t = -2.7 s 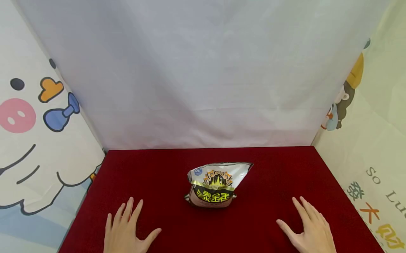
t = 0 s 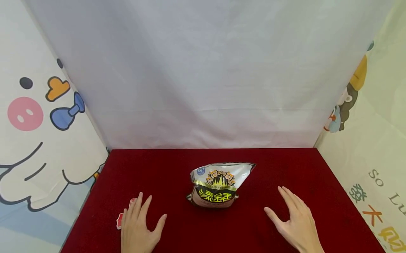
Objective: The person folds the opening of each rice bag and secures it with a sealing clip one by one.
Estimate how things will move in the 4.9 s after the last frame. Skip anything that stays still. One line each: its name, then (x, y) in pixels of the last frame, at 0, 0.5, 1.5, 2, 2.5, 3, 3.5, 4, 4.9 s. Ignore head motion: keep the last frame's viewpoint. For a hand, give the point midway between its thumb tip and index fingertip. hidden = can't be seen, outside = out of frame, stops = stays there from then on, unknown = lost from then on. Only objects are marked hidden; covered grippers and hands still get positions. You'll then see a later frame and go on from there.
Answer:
left hand: (159, 201) (161, 201) (165, 201) (166, 201) (167, 201) (168, 200) (171, 198) (172, 197) (174, 196)
right hand: (265, 193) (262, 193) (257, 189) (255, 189) (254, 188) (252, 187) (251, 187) stops

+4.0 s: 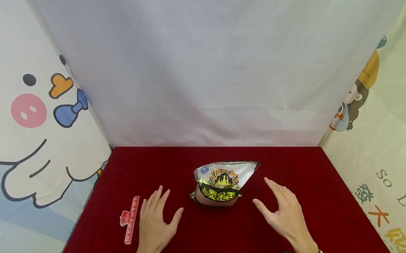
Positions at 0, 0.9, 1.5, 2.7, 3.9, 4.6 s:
left hand: (175, 195) (177, 194) (177, 193) (182, 188) (186, 184) (188, 183)
right hand: (254, 186) (252, 185) (251, 183) (246, 179) (243, 176) (241, 173)

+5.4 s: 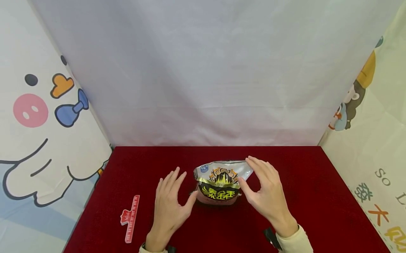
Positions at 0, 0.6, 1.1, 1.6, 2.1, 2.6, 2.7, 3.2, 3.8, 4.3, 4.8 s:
right hand: (237, 167) (233, 164) (229, 163) (226, 162) (222, 162) (218, 162) (218, 162) (216, 162) (214, 162) stops

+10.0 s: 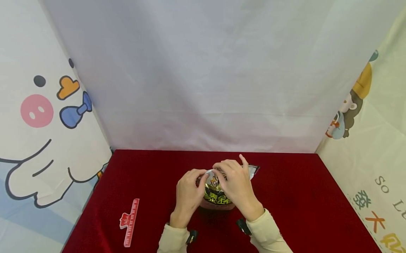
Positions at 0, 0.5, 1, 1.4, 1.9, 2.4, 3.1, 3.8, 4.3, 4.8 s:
left hand: (206, 171) (211, 168) (210, 169) (208, 170) (202, 173) (199, 176) (204, 173) (210, 169) stops

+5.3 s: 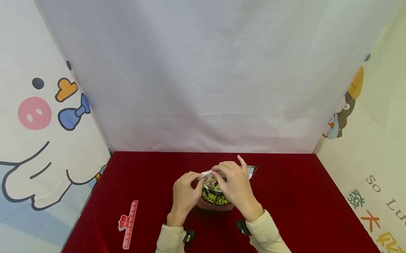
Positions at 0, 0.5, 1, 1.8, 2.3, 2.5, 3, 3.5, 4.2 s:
left hand: (204, 174) (199, 176) (199, 175) (204, 173) (207, 170) (209, 168) (211, 168) (208, 170) (202, 173)

